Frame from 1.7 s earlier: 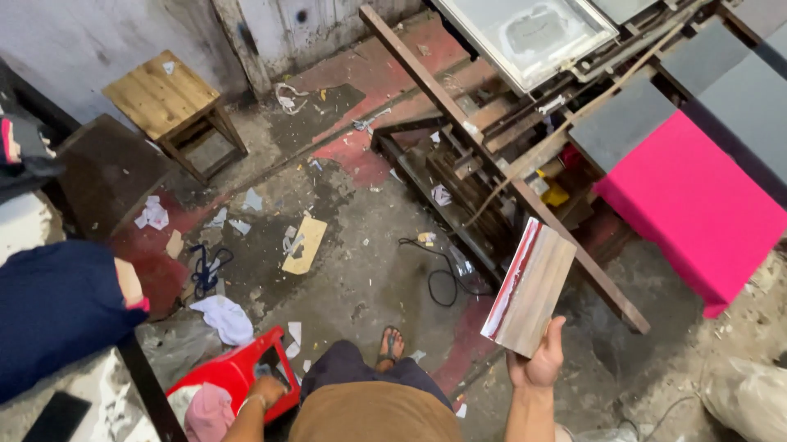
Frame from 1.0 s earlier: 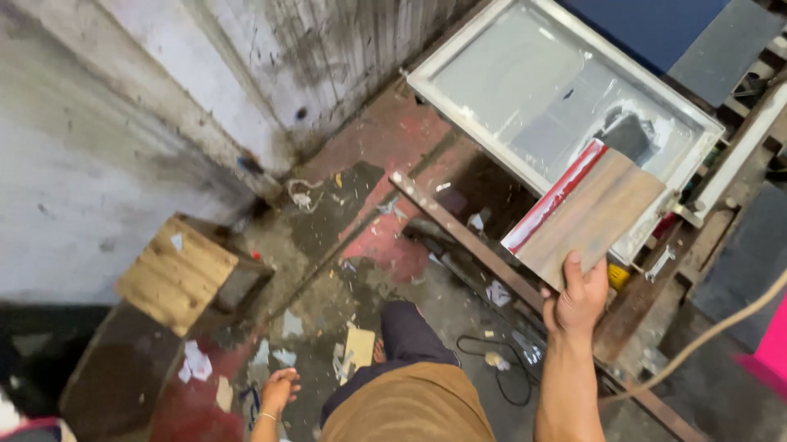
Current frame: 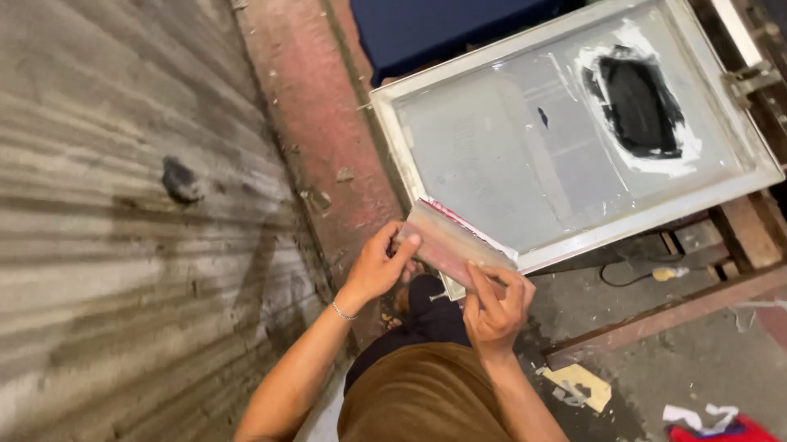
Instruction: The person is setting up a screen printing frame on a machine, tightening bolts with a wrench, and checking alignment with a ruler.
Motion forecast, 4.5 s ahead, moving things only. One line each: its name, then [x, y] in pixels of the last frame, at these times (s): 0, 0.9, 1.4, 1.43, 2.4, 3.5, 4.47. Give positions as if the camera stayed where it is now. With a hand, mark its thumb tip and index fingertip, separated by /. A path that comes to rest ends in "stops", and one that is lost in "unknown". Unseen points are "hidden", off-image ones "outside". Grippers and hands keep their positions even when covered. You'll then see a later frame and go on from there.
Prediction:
wooden squeegee with red blade: [455, 243] [450, 156] [584, 313] [600, 343] outside outside outside
left hand: [415, 240]/[416, 231] [420, 131]/[423, 141] [552, 290]/[544, 284] [564, 318]/[559, 309] outside outside outside
right hand: [469, 274]/[469, 265] [436, 184]/[445, 164] [556, 349]/[573, 352] [570, 374]/[587, 378] outside outside outside

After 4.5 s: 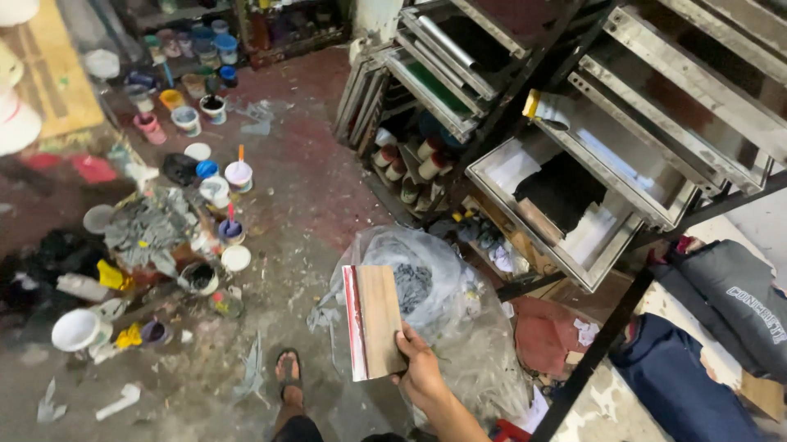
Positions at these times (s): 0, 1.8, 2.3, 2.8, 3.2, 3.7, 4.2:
wooden squeegee with red blade: [374, 320] [384, 9] [377, 17] [371, 26] [368, 23] [342, 13] [313, 0]
left hand: [263, 405]/[261, 409] [306, 110]/[304, 112] [297, 131]/[296, 136] unknown
right hand: [399, 333]/[391, 322] [396, 9]/[400, 18] [388, 17]/[393, 25] [381, 22]/[387, 34] [378, 19]/[383, 31] [355, 5]/[358, 18] outside

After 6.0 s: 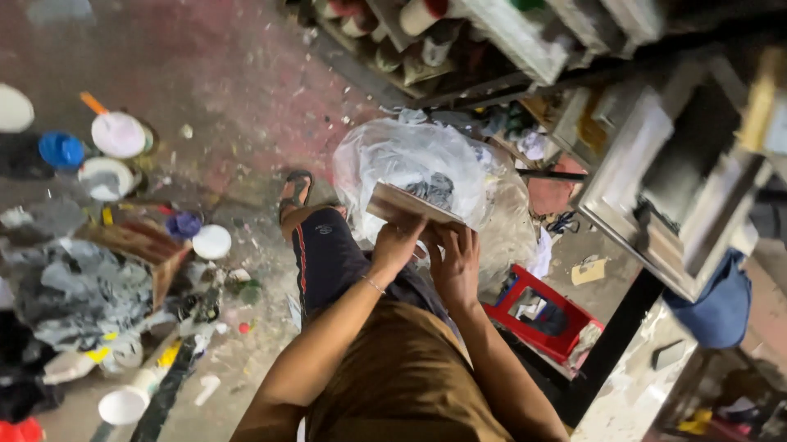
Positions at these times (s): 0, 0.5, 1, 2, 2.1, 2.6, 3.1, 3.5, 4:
wooden squeegee with red blade: [414, 209] [364, 229] [354, 228] [353, 232] [359, 238] [382, 266] [366, 286] [363, 292] [417, 284]
screen printing frame with black ink patch: [679, 169] [690, 176] [695, 157] [693, 143] stops
left hand: [430, 221]/[425, 231] [372, 235]/[373, 248] [361, 237]/[362, 259] [359, 247]/[357, 252] [368, 253]/[364, 260] [393, 282]/[389, 280] [381, 294]/[381, 294] [378, 300]/[373, 305] [425, 293]/[415, 293]
right hand: [427, 240]/[435, 231] [606, 226]/[583, 224] [611, 205]/[597, 200] [610, 186]/[582, 184] [553, 207]/[533, 213] [442, 309]/[441, 322] [415, 321]/[416, 330] [410, 325]/[406, 330] [441, 302]/[430, 309]

